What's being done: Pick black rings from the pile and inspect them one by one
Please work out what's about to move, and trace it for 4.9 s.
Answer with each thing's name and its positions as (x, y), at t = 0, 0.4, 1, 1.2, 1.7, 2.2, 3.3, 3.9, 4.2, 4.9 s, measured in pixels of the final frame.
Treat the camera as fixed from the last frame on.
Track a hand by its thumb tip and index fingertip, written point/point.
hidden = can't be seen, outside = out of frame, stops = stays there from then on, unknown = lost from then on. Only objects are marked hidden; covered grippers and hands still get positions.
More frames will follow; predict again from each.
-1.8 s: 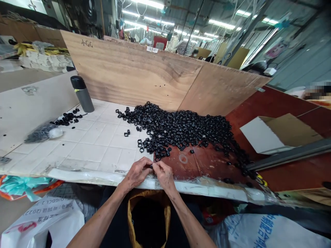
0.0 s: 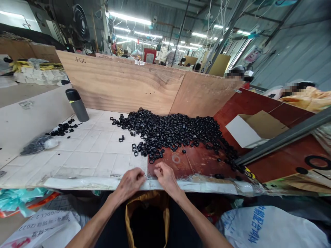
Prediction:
black plastic ring: hidden (151, 162) (152, 164) (153, 165) (155, 167) (154, 166) (150, 164) stops
left hand: (142, 180)/(142, 178) (140, 161)/(143, 153) (148, 169)/(149, 164) (147, 169)/(148, 165) (142, 164)/(142, 159) (152, 172)/(155, 166) (149, 168)/(149, 164) stops
right hand: (157, 172)/(156, 171) (155, 165)/(155, 158) (155, 168)/(152, 163) (153, 167)/(152, 164) (154, 166)/(154, 167) (159, 164)/(156, 159) (153, 167)/(152, 162) (152, 165)/(151, 166) (152, 167)/(151, 165) (152, 167)/(152, 163)

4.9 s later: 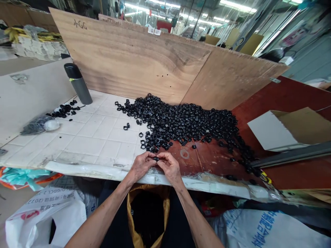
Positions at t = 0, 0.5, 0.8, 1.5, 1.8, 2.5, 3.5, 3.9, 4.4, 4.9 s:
right hand: (158, 161)/(159, 156) (158, 159)/(159, 155) (158, 161)/(159, 156) (158, 159)/(156, 158) (158, 157)/(161, 164) (159, 159)/(158, 157) (158, 159)/(158, 164) (157, 160)/(156, 160) (159, 158)/(156, 158) (159, 158)/(159, 152)

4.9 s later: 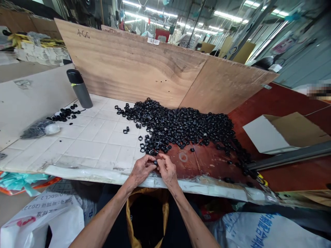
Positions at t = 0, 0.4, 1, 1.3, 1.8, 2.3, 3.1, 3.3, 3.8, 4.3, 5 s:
black plastic ring: (156, 163) (154, 160) (156, 171) (157, 188) (155, 191) (152, 190) hidden hidden hidden hidden hidden
black plastic ring: hidden hidden hidden hidden hidden hidden (164, 151) (163, 155) (154, 157) stops
left hand: (157, 166)/(155, 161) (156, 164)/(154, 160) (152, 172)/(158, 169) (151, 190)/(159, 186) (150, 193)/(155, 189) (149, 194)/(154, 188) (149, 160)/(148, 155) (151, 161)/(149, 157) (152, 161)/(153, 156) (153, 161)/(155, 155) (154, 162)/(156, 157)
right hand: (159, 162)/(158, 155) (158, 162)/(158, 168) (158, 166)/(159, 175) (155, 177)/(157, 186) (156, 181)/(155, 192) (155, 187)/(155, 192) (165, 153)/(163, 148) (162, 156)/(162, 153) (157, 160)/(158, 160) (156, 160)/(155, 157) (156, 159)/(156, 157)

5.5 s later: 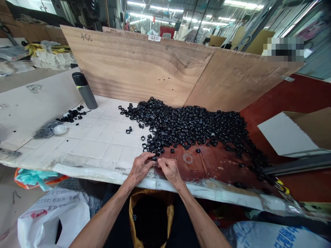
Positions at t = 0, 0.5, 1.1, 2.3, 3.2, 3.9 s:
black plastic ring: (155, 159) (156, 164) (153, 177) hidden hidden hidden
left hand: (154, 162)/(156, 156) (156, 168)/(159, 162) (152, 181)/(155, 175) (146, 164)/(148, 154) (151, 165)/(151, 158) (151, 163)/(151, 159)
right hand: (159, 160)/(159, 167) (159, 166)/(158, 165) (155, 176)/(156, 178) (161, 160)/(160, 159) (155, 162)/(156, 160) (156, 162)/(157, 159)

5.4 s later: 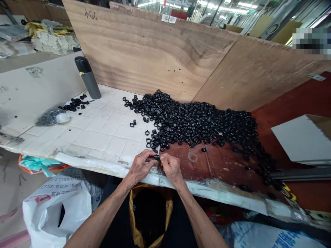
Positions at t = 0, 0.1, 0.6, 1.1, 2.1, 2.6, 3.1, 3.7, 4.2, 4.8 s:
black plastic ring: (157, 157) (156, 156) (155, 157) (160, 175) (168, 182) (163, 185) hidden hidden hidden hidden
left hand: (156, 160)/(157, 155) (155, 159)/(156, 154) (155, 161)/(157, 157) (156, 178)/(162, 174) (166, 186)/(168, 182) (162, 190)/(161, 182) (157, 202)/(165, 200) (138, 117)/(125, 111) (143, 98)/(140, 98) (152, 113)/(150, 112)
right hand: (161, 157)/(161, 165) (160, 158)/(160, 165) (159, 160)/(158, 159) (162, 171)/(163, 175) (169, 184)/(168, 183) (166, 187)/(166, 188) (172, 189)/(173, 192) (199, 136)/(214, 135) (199, 130)/(210, 128) (194, 133)/(195, 128)

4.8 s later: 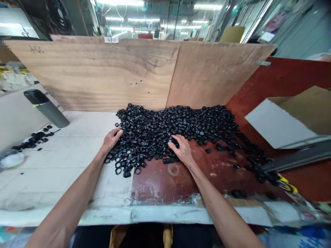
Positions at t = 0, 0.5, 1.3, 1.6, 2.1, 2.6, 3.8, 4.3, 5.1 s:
black plastic ring: hidden hidden hidden (162, 186) (157, 192) (144, 189) (141, 196) (143, 192) (143, 214)
heap of black rings: (146, 140) (139, 157) (145, 159) (144, 151) stops
left hand: (122, 131)/(122, 131) (128, 141)/(128, 142) (149, 194)/(135, 164) (146, 199)/(137, 181) (147, 194)/(148, 194) (144, 196)/(140, 187) (144, 200)/(144, 194) (143, 199)/(143, 192) (139, 223)/(143, 215)
right hand: (169, 143)/(171, 137) (158, 155)/(159, 147) (157, 178)/(163, 159) (161, 188)/(160, 181) (158, 194)/(158, 195) (148, 191)/(145, 187) (144, 191)/(149, 198) (146, 190)/(149, 199) (144, 216)/(144, 215)

